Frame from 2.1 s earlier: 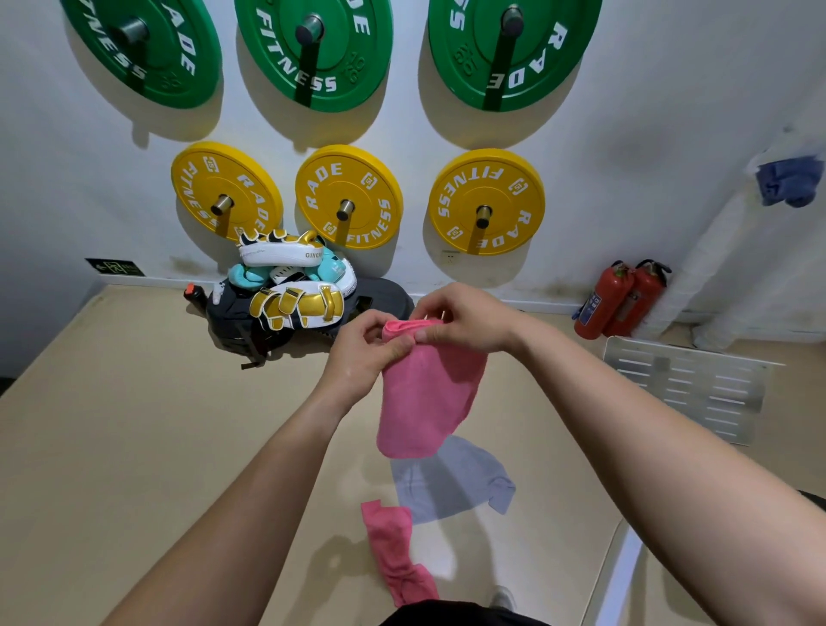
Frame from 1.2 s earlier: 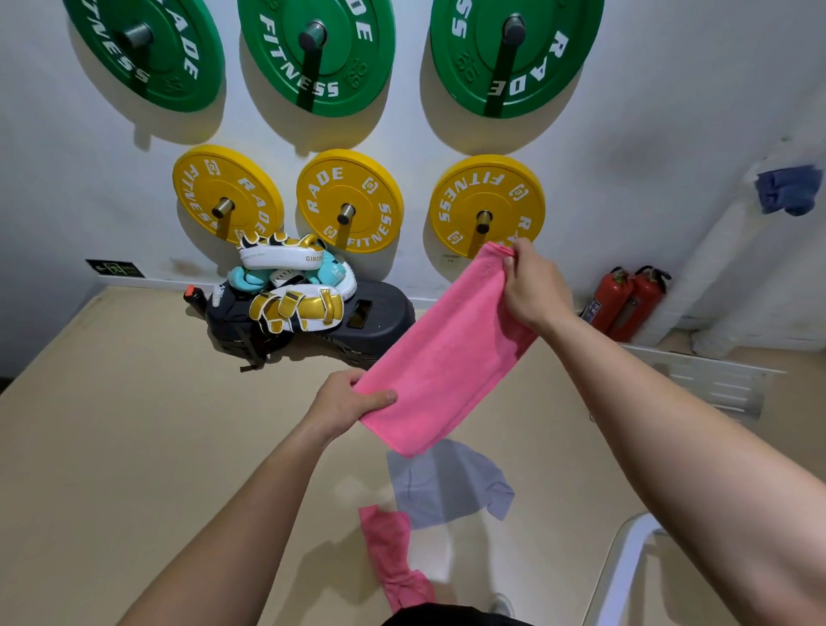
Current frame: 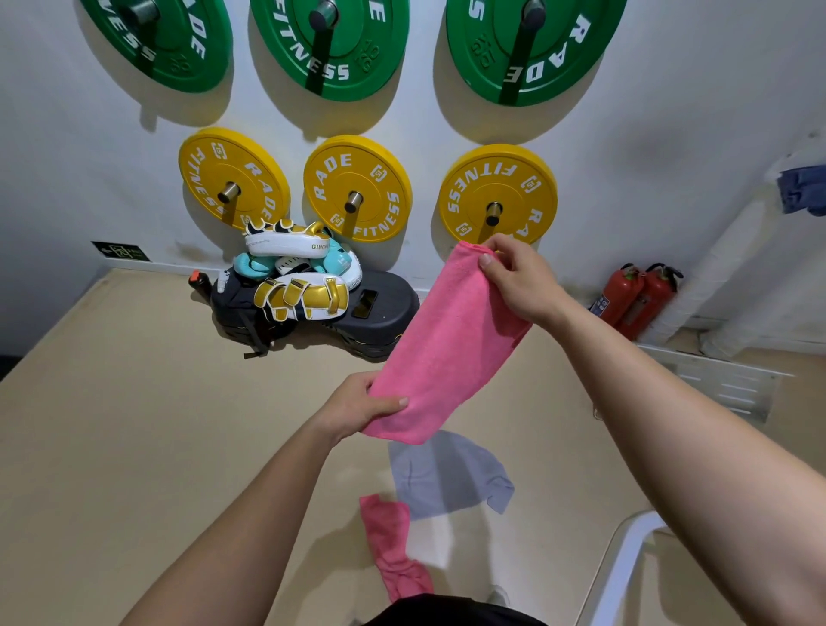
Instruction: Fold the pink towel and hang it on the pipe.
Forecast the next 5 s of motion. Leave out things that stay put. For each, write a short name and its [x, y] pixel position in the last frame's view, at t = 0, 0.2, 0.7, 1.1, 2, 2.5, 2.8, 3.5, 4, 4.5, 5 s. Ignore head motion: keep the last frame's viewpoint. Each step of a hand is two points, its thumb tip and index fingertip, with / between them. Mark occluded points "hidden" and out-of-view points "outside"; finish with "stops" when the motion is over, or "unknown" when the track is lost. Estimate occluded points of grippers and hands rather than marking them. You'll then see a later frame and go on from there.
pink towel: [449, 343] [447, 351] [432, 356] [425, 373] [402, 384] [413, 391] [484, 374] [806, 203] outside outside outside
left hand: [407, 402]/[407, 392] [386, 391]/[385, 394] [340, 334]/[336, 340] [355, 335]/[350, 354] [403, 356]/[397, 363] [374, 339]/[372, 363] [457, 327]/[444, 341] [783, 174]/[764, 174] outside outside outside
right hand: [482, 253]/[479, 262] [517, 261]/[512, 273] [523, 308]/[523, 324] [499, 335]/[499, 344] [425, 384]/[433, 340] [452, 362]/[445, 375] [529, 344]/[533, 357] outside outside outside outside

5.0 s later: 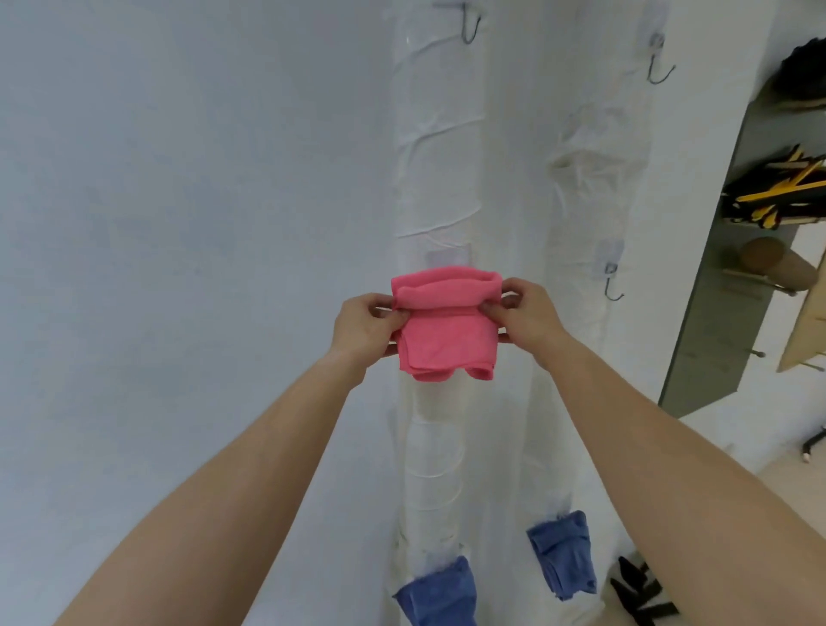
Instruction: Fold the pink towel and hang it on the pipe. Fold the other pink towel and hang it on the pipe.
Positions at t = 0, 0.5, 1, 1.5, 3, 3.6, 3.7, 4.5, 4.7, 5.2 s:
pink towel: [447, 324] [448, 336] [454, 339] [456, 343] [460, 344] [454, 345] [456, 345] [457, 345] [442, 345] [428, 355]
left hand: [405, 315]/[403, 309] [404, 330]/[392, 315] [427, 310]/[415, 320] [420, 322]/[434, 322] [438, 354]/[446, 320] [436, 355]/[442, 322] [442, 350]/[446, 315] [439, 322]/[446, 301] [413, 320]/[408, 293] [260, 446]/[260, 413]
right hand: [481, 309]/[489, 301] [497, 305]/[487, 320] [480, 325]/[489, 342] [478, 326]/[472, 307] [465, 357]/[471, 311] [463, 363]/[471, 322] [465, 362]/[472, 320] [478, 327]/[465, 301] [468, 322]/[468, 289] [304, 445]/[312, 395]

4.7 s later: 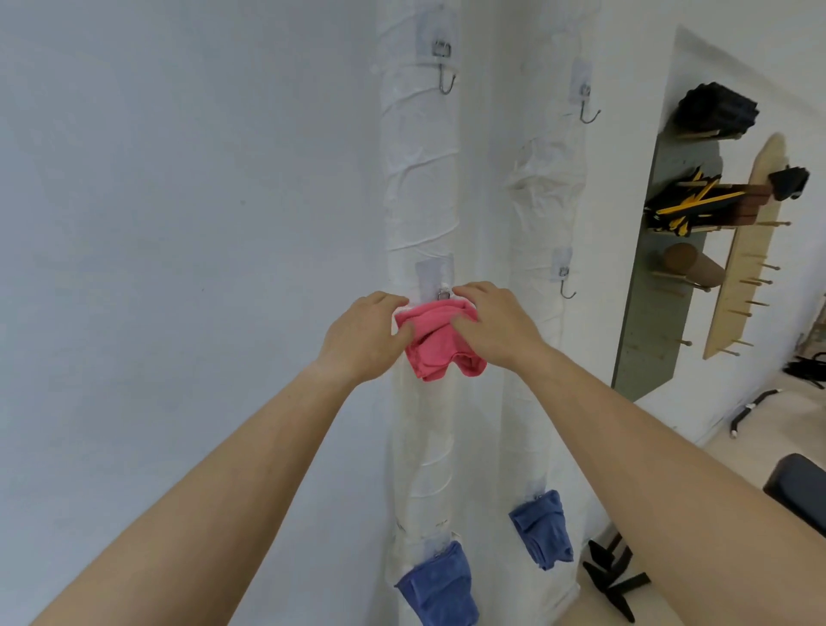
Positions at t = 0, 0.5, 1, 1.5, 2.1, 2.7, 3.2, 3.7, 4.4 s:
left hand: [413, 319]/[404, 297] [283, 439]/[276, 413] outside unknown
right hand: [458, 317]/[454, 292] [326, 433]/[327, 391] outside unknown

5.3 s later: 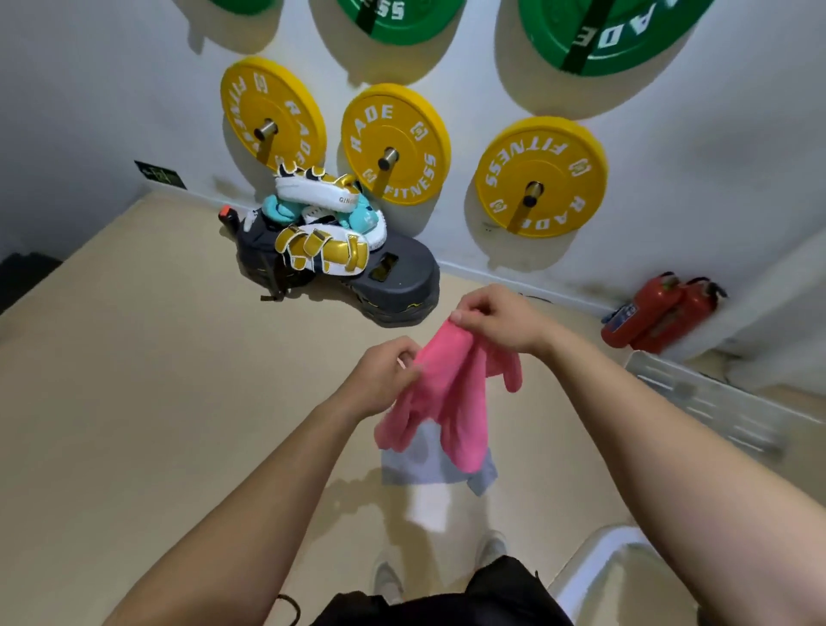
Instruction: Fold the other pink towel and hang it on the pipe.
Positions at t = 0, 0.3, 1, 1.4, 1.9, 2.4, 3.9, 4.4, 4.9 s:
pink towel: [449, 387] [499, 370] [542, 365] [537, 347] [521, 347] [523, 364] [513, 395] [510, 412] [515, 416]
left hand: [420, 367]/[421, 368] [447, 362]/[453, 355] [474, 339]/[472, 334] [453, 349]/[459, 350] [402, 361]/[416, 360] [435, 334]/[437, 328] [493, 351]/[495, 350] [522, 369]/[523, 363] [525, 359]/[519, 362]
right hand: [452, 315]/[466, 332] [520, 290]/[529, 310] [602, 287]/[606, 309] [586, 272]/[592, 296] [623, 265]/[617, 281] [581, 307]/[583, 315] [532, 349]/[530, 350] [532, 372]/[525, 364] [527, 371]/[522, 362]

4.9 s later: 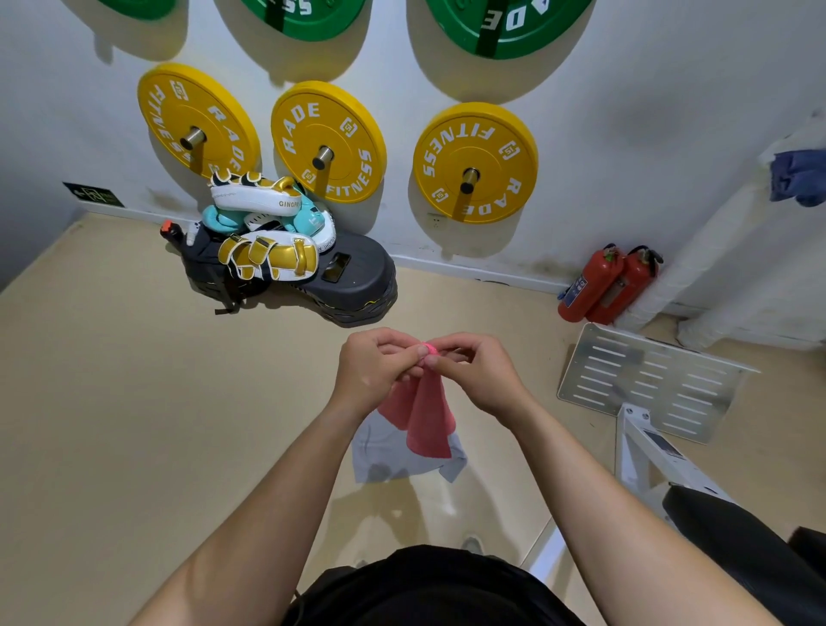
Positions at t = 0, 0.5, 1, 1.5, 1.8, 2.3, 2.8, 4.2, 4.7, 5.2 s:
pink towel: [423, 405] [439, 388] [449, 367] [434, 381] [468, 373] [481, 372] [469, 351] [506, 351] [551, 329] [598, 291]
left hand: [424, 349]/[421, 351] [420, 357]/[419, 352] [376, 407]/[387, 398] [333, 377]/[352, 372] [344, 388]/[362, 377] [400, 380]/[391, 364] [383, 325]/[384, 327] [477, 336]/[467, 309] [549, 280]/[547, 273] [572, 307]/[565, 293]
right hand: [427, 359]/[423, 351] [449, 331]/[439, 332] [487, 298]/[477, 303] [525, 316]/[519, 319] [539, 306]/[534, 313] [564, 298]/[556, 306] [555, 297]/[551, 308] [529, 307]/[521, 302] [589, 302]/[578, 292] [602, 207]/[608, 208]

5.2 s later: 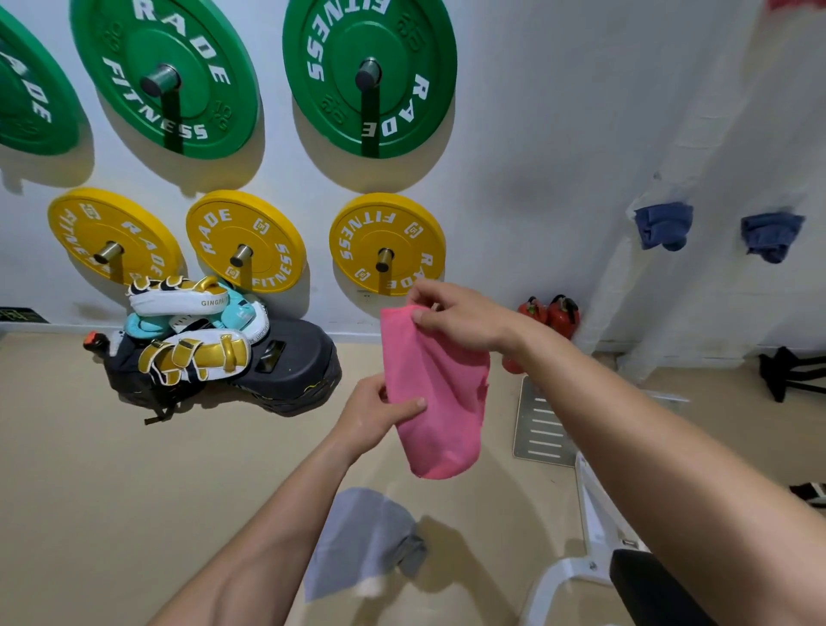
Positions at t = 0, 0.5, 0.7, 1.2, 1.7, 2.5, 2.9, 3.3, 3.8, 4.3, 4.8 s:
pink towel: [436, 390] [409, 350] [404, 354] [400, 333] [380, 335] [384, 354] [386, 384] [399, 371] [506, 313] [682, 189] outside
left hand: [425, 404]/[419, 389] [346, 382]/[344, 386] [328, 372]/[332, 375] [315, 356]/[321, 363] [383, 347]/[374, 318] [295, 341]/[293, 348] [347, 340]/[342, 344] [401, 332]/[410, 341] [517, 293]/[523, 294] [666, 142]/[654, 155] outside
right hand: [416, 313]/[415, 317] [476, 263]/[479, 269] [466, 274]/[482, 287] [468, 264]/[478, 267] [349, 287]/[337, 284] [459, 301]/[464, 308] [437, 345]/[445, 349] [413, 350]/[400, 346] [524, 320]/[534, 294] [710, 182]/[712, 179] outside

